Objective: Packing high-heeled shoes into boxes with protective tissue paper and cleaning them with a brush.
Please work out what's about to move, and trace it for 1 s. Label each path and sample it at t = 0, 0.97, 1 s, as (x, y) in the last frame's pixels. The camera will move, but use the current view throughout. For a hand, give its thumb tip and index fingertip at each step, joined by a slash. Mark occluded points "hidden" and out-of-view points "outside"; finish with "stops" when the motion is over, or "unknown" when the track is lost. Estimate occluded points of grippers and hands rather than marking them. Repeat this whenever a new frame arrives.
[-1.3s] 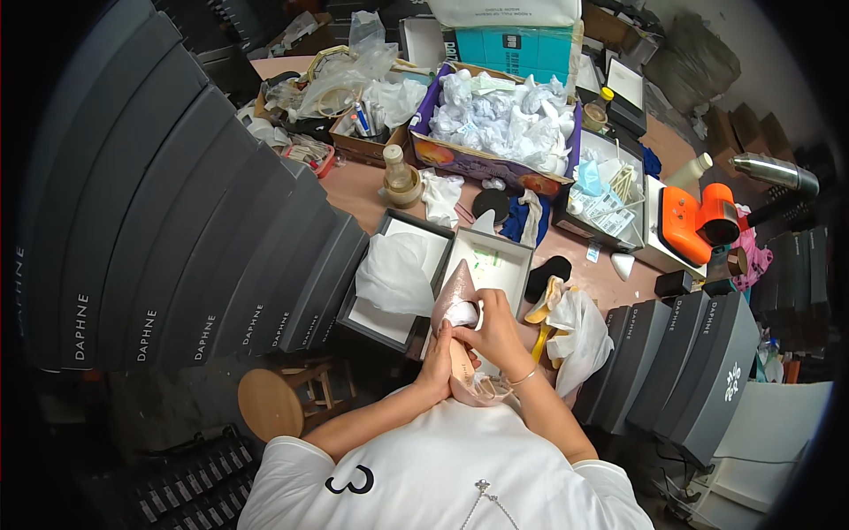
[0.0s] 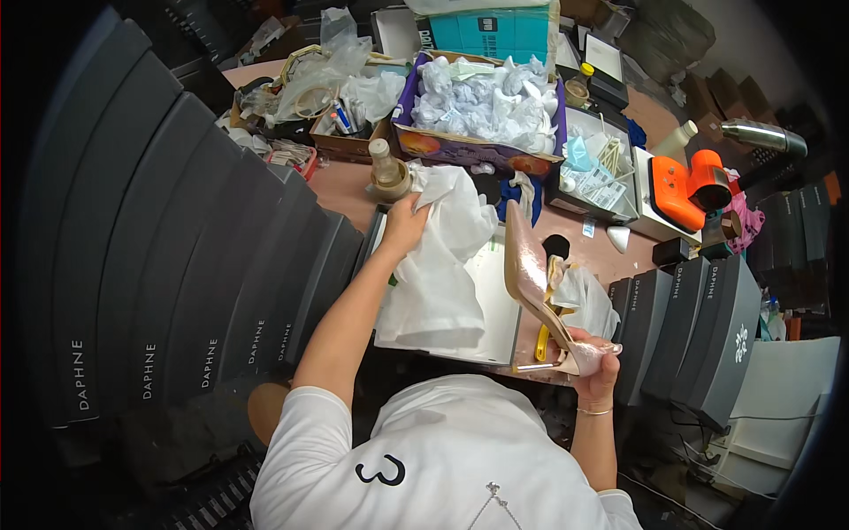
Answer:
shiny pink high-heeled shoe: (544, 298) (536, 353) (533, 364)
white translucent shoe dust bag: (438, 262) (475, 262) (476, 262)
left hand: (426, 206)/(419, 194) (472, 268)/(481, 255) (475, 267)/(483, 255)
right hand: (612, 357)/(570, 337) (612, 385)/(578, 373) (610, 399)/(571, 391)

